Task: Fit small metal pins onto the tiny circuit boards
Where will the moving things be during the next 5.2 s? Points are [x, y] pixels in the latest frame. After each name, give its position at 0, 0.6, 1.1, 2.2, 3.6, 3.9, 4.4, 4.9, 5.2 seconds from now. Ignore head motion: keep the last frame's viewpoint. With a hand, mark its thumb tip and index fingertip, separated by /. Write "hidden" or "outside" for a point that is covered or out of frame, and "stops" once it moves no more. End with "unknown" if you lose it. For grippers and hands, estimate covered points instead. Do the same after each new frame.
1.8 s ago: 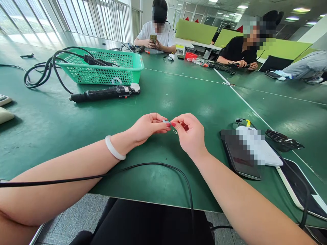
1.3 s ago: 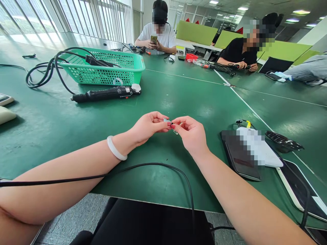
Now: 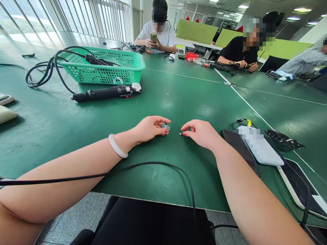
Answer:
small metal loop pin: [181, 133] [180, 133] [179, 130] [171, 129] hidden hidden hidden hidden hidden
right hand: [184, 132]/[181, 132] [187, 131]/[185, 136] [185, 128]/[183, 133] [176, 126]/[173, 130] [174, 127]/[172, 131] [175, 126]/[172, 130] [174, 129]/[173, 124] [170, 132]/[170, 127] [171, 130]/[170, 127]

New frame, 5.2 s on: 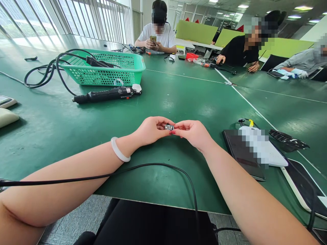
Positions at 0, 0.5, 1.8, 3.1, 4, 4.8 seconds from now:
tiny circuit board: hidden hidden hidden [119, 125] [171, 119] [176, 124]
left hand: [174, 133]/[174, 126] [170, 135]/[172, 120] [117, 121]/[123, 121] [115, 118]/[117, 117] [175, 118]/[177, 115] [180, 128]/[182, 121]
right hand: [171, 131]/[171, 128] [174, 126]/[174, 124] [175, 126]/[173, 124] [179, 124]/[175, 123] [187, 139]/[184, 138] [179, 123]/[181, 123]

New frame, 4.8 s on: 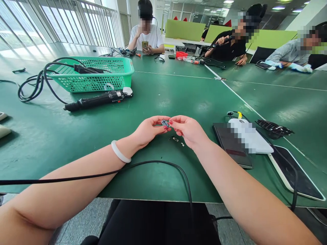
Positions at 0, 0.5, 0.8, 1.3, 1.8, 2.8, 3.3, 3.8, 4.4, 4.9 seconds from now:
thin dark metal pin: hidden hidden hidden hidden [169, 139] [170, 137] [167, 121] [166, 122] [165, 125] hidden
left hand: [169, 127]/[171, 120] [170, 131]/[172, 118] [169, 131]/[171, 118] [168, 131]/[171, 119] [166, 124]/[166, 116] [158, 120]/[162, 117] [166, 122]/[163, 118] [166, 124]/[163, 117] [167, 125]/[166, 120] [167, 125]/[170, 119]
right hand: [167, 122]/[170, 122] [165, 123]/[168, 124] [164, 123]/[168, 124] [163, 123]/[168, 126] [174, 116]/[172, 122] [171, 134]/[172, 137] [174, 119]/[171, 123] [170, 122]/[170, 126] [169, 124]/[170, 127] [169, 128]/[174, 127]

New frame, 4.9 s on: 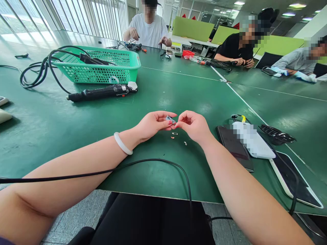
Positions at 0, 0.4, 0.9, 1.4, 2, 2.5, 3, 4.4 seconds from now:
tiny circuit board: [171, 120] [166, 119] [167, 120] [168, 120] [169, 121] [169, 120] [172, 127] [174, 128]
small copper pin: [173, 137] [173, 137] [173, 138] [173, 125] [172, 121] hidden hidden hidden
small silver pin: [185, 143] [185, 143] [185, 143] [185, 143] [186, 143] [186, 143] [173, 126] hidden
left hand: [173, 122]/[175, 116] [165, 121]/[169, 117] [167, 121]/[169, 117] [168, 125]/[171, 119] [171, 124]/[170, 119] [170, 123]/[168, 118] [175, 130]/[175, 126] [172, 129]/[176, 124]
right hand: [174, 125]/[179, 125] [176, 136]/[174, 138] [175, 135]/[173, 138] [176, 125]/[175, 127] [176, 122]/[171, 124] [186, 143]/[186, 144] [177, 128]/[173, 129] [185, 118]/[178, 120]

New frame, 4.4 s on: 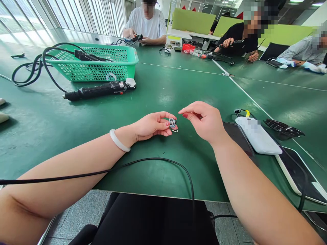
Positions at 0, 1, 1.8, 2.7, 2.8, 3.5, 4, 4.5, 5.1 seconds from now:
tiny circuit board: [173, 125] [172, 122] [164, 116] [166, 119] [166, 120] [165, 121] [166, 120] [168, 120] [168, 124]
small metal loop pin: [175, 131] [175, 131] [170, 129] [169, 120] [170, 120] hidden hidden hidden hidden
left hand: [171, 126]/[175, 120] [171, 124]/[173, 118] [166, 118]/[168, 112] [172, 124]/[168, 117] [171, 124]/[168, 117] [171, 125]/[168, 119] [172, 125]/[168, 119] [171, 125]/[168, 118] [171, 129]/[169, 122]
right hand: [184, 114]/[177, 116] [180, 120]/[171, 118] [175, 129]/[175, 131] [175, 117]/[172, 121] [174, 118]/[171, 121] [173, 119]/[170, 123] [175, 119]/[172, 122] [171, 124]/[169, 120] [170, 127]/[170, 124]

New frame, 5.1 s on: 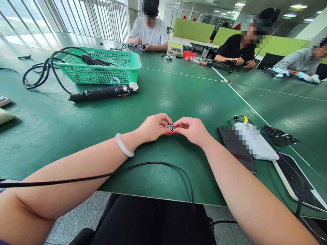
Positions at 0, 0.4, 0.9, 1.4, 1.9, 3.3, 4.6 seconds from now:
tiny circuit board: [170, 127] [172, 127] [171, 127] [170, 124] [173, 123] [172, 124] [171, 118]
left hand: [173, 133]/[171, 126] [175, 129]/[172, 125] [174, 128]/[171, 125] [172, 128]/[171, 125] [170, 123]/[171, 123] [171, 124]/[171, 123] [171, 123]/[168, 105]
right hand: [172, 130]/[172, 128] [174, 129]/[172, 127] [173, 129]/[171, 127] [173, 128]/[171, 126] [173, 125]/[172, 124] [173, 126]/[171, 125] [174, 121]/[172, 118]

